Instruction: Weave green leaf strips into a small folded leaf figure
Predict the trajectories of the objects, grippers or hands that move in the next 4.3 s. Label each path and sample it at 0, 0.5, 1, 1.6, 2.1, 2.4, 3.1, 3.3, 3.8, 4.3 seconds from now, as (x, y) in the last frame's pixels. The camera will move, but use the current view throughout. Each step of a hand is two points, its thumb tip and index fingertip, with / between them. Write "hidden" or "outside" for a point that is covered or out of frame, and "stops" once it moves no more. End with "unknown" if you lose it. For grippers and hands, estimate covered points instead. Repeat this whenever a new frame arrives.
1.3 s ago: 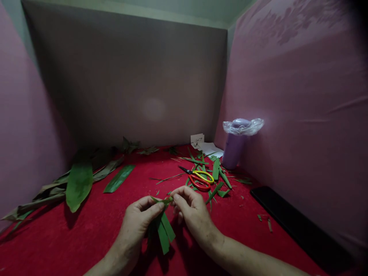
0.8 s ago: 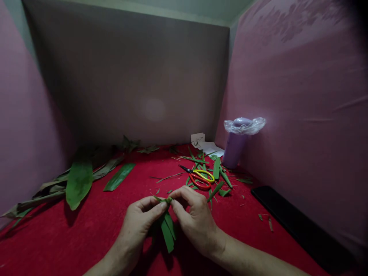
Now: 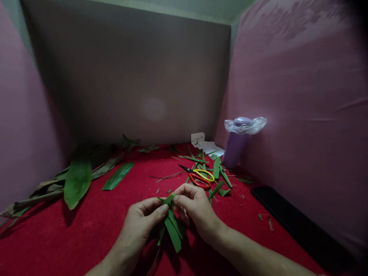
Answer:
folded green leaf figure: (170, 212) (169, 212) (170, 214) (166, 216) (166, 215) (167, 215) (167, 217) (165, 215) (166, 218) (167, 218)
left hand: (172, 207)/(174, 206) (171, 205)/(172, 210) (172, 207)/(171, 211) (168, 205)/(167, 209) (169, 204)/(168, 208) (171, 206)/(171, 208) (171, 207)/(168, 211) (169, 205)/(165, 209) (170, 207)/(167, 212) (171, 207)/(170, 206)
right hand: (174, 198)/(176, 201) (171, 196)/(173, 199) (168, 199)/(166, 199) (170, 201)/(169, 197) (171, 202)/(169, 202) (171, 200)/(170, 202) (168, 203)/(164, 202) (171, 197)/(165, 196) (170, 199)/(171, 205) (170, 197)/(174, 205)

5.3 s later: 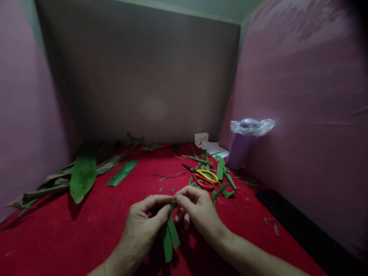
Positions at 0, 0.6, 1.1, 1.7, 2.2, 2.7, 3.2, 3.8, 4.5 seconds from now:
left hand: (174, 206)/(176, 200) (173, 206)/(176, 201) (173, 205)/(176, 200) (172, 205)/(173, 200) (172, 203)/(171, 199) (171, 203)/(168, 198) (171, 203)/(171, 199) (171, 203)/(170, 204) (169, 203)/(168, 205)
right hand: (175, 195)/(175, 203) (176, 194)/(179, 202) (176, 194)/(178, 201) (176, 194)/(178, 201) (174, 194)/(176, 204) (178, 203)/(177, 207) (173, 203)/(173, 204) (177, 200)/(176, 199) (170, 207)/(173, 215)

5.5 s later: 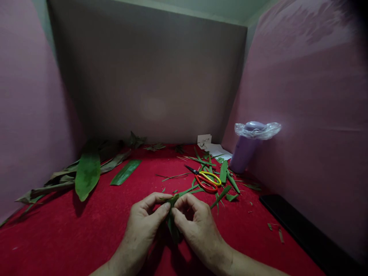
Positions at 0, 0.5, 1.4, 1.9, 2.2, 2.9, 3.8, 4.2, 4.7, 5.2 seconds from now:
folded green leaf figure: (171, 210) (172, 208) (178, 214) (178, 211) (178, 213) (176, 214) (176, 218) (176, 217) (177, 213) (177, 212)
left hand: (175, 204)/(175, 200) (172, 206)/(176, 202) (165, 220)/(179, 213) (176, 210)/(182, 202) (177, 212)/(179, 213) (177, 208)/(178, 209) (179, 209)/(177, 207) (179, 211)/(179, 204) (182, 222)/(180, 200) (182, 221)/(178, 205)
right hand: (174, 208)/(177, 216) (174, 205)/(178, 213) (179, 215)/(184, 219) (178, 213)/(186, 217) (176, 217)/(185, 221) (174, 215)/(182, 216) (178, 219)/(181, 217) (179, 217)/(182, 215) (179, 212)/(184, 213) (179, 211)/(183, 213)

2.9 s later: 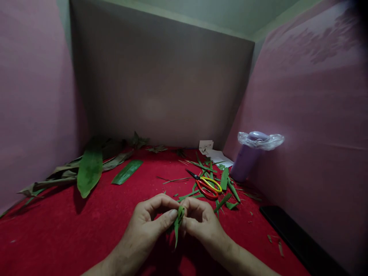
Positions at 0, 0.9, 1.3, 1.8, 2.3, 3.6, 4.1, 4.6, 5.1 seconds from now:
folded green leaf figure: (179, 218) (179, 222) (179, 221) (180, 217) (180, 215) (180, 212) (179, 211) stops
left hand: (180, 212)/(182, 212) (183, 212)/(180, 210) (182, 214)/(182, 208) (185, 226)/(183, 204) (185, 225)/(181, 209) (184, 218)/(181, 201) (180, 214)/(176, 200) (180, 214)/(177, 196) (179, 213)/(176, 195)
right hand: (177, 218)/(185, 220) (181, 222)/(184, 221) (182, 221)/(185, 219) (181, 216)/(186, 217) (182, 215)/(186, 218) (183, 208)/(189, 215) (182, 209)/(188, 215) (182, 209)/(188, 215) (183, 206)/(184, 212)

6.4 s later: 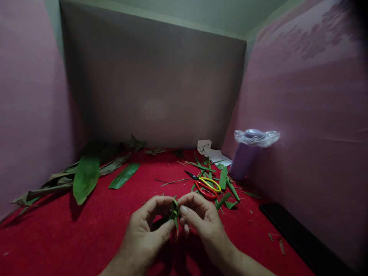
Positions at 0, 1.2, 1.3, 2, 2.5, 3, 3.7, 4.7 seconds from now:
left hand: (176, 219)/(177, 205) (180, 222)/(184, 216) (180, 222)/(184, 216) (175, 223)/(180, 215) (175, 215)/(170, 202) (166, 220)/(176, 209) stops
right hand: (180, 208)/(180, 209) (180, 212)/(180, 209) (181, 212)/(181, 209) (183, 206)/(180, 205) (182, 214)/(178, 213) (181, 224)/(177, 221) (180, 220)/(177, 224) (176, 212)/(181, 217)

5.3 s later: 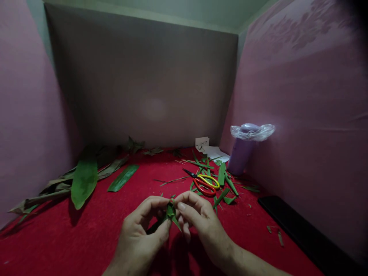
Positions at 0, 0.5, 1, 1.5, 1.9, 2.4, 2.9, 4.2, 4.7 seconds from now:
folded green leaf figure: (170, 212) (168, 210) (168, 212) (172, 215) (172, 215) (173, 215) (170, 214) (166, 213) (150, 190)
left hand: (169, 218)/(171, 207) (168, 217)/(170, 207) (166, 219)/(171, 208) (167, 222)/(173, 210) (168, 223)/(174, 213) (167, 223)/(179, 217) (165, 220)/(173, 215) (166, 215)/(170, 213) (150, 194)/(148, 187)
right hand: (177, 204)/(176, 207) (176, 216)/(177, 216) (178, 214)/(178, 220) (176, 213)/(179, 211) (177, 215)/(180, 212) (178, 209)/(178, 208) (176, 210)/(176, 214) (191, 184)/(188, 186) (187, 197)/(186, 202)

